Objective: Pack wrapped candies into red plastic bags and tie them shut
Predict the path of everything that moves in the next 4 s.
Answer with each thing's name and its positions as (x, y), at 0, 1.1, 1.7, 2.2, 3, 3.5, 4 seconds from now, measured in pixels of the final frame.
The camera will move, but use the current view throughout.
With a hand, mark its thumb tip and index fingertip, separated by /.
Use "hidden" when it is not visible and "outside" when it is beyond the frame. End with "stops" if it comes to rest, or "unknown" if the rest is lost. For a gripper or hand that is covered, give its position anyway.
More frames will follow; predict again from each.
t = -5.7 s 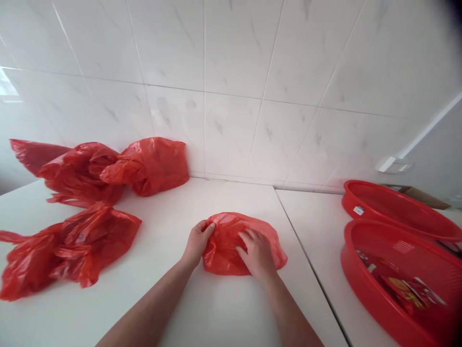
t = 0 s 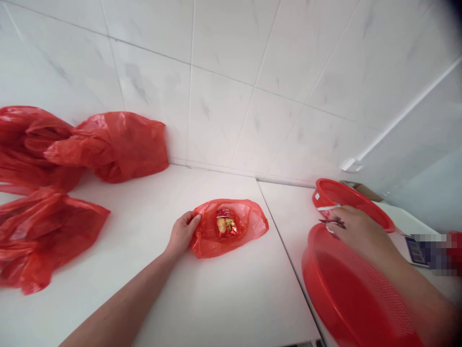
small red plastic bag: (228, 227) (217, 225) (224, 224) (228, 215) (223, 251) (225, 258) (225, 259)
red and white wrapped candies: (331, 216) (211, 224) (211, 224) hidden hidden hidden hidden
left hand: (202, 216)/(202, 221) (192, 211)/(194, 213) (186, 226)/(185, 203) (193, 166)/(182, 143) (233, 190)/(246, 175) (228, 210)/(236, 217) (224, 213)/(221, 220)
right hand: (330, 224)/(334, 227) (240, 222)/(237, 215) (257, 216)/(260, 224) (286, 181)/(282, 182) (237, 202)/(226, 198) (244, 194)/(232, 211) (236, 221)/(232, 207)

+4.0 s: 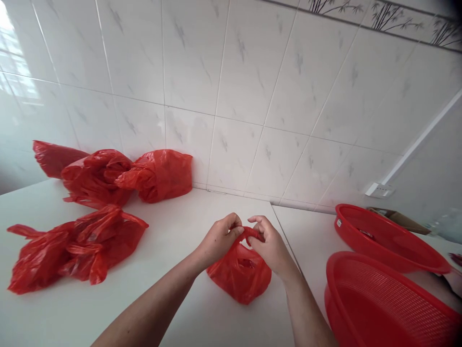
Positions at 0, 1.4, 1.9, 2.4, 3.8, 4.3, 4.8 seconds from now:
small red plastic bag: (240, 270) (232, 251) (231, 253) (232, 250) (236, 253) (237, 264) (191, 218)
right hand: (250, 237)/(247, 224) (242, 249)/(241, 254) (242, 253)/(237, 256) (242, 258)/(236, 245) (266, 239)/(264, 242) (237, 257)/(235, 254) (244, 249)/(241, 248)

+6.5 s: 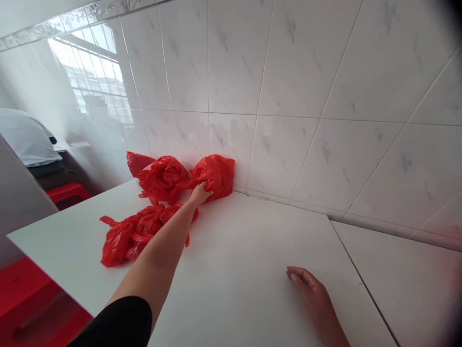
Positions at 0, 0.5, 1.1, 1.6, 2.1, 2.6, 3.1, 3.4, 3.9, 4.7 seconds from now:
red bag stuffed with spare bags: (214, 176) (235, 189) (263, 205) stops
right hand: (293, 274)/(287, 271) (296, 270)/(289, 267) (297, 267)/(291, 265) (297, 267)/(292, 264) (301, 280)/(296, 276) (302, 302)/(300, 295) (301, 300)/(302, 292) (302, 301)/(303, 293) (338, 317)/(340, 317) (336, 309)/(339, 311)

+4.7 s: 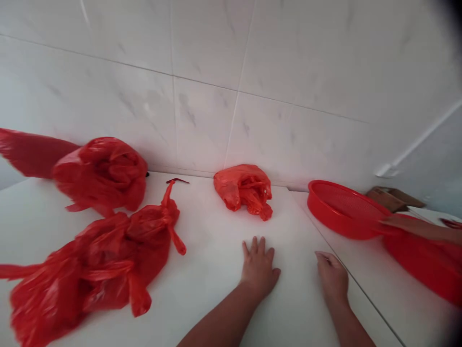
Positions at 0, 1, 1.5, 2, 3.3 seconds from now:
left hand: (281, 271)/(273, 251) (278, 271)/(276, 255) (260, 256)/(269, 251) (270, 255)/(275, 253) (250, 205)/(254, 194)
right hand: (318, 254)/(316, 254) (305, 258)/(302, 261) unknown

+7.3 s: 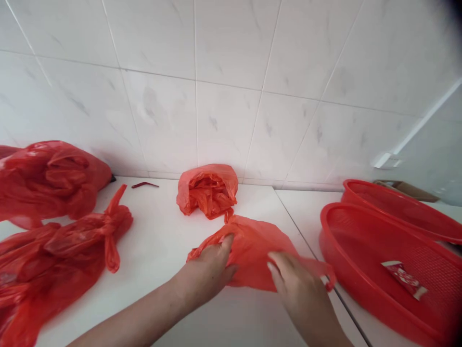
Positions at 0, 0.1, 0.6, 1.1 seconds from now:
small red plastic bag: (253, 253) (247, 255) (256, 255) (262, 265)
left hand: (230, 268)/(231, 247) (225, 267)/(225, 256) (233, 260)/(236, 244) (238, 259)/(238, 244)
right hand: (279, 276)/(271, 265) (283, 277)/(273, 252) (287, 262)/(290, 266) (290, 260)/(281, 243)

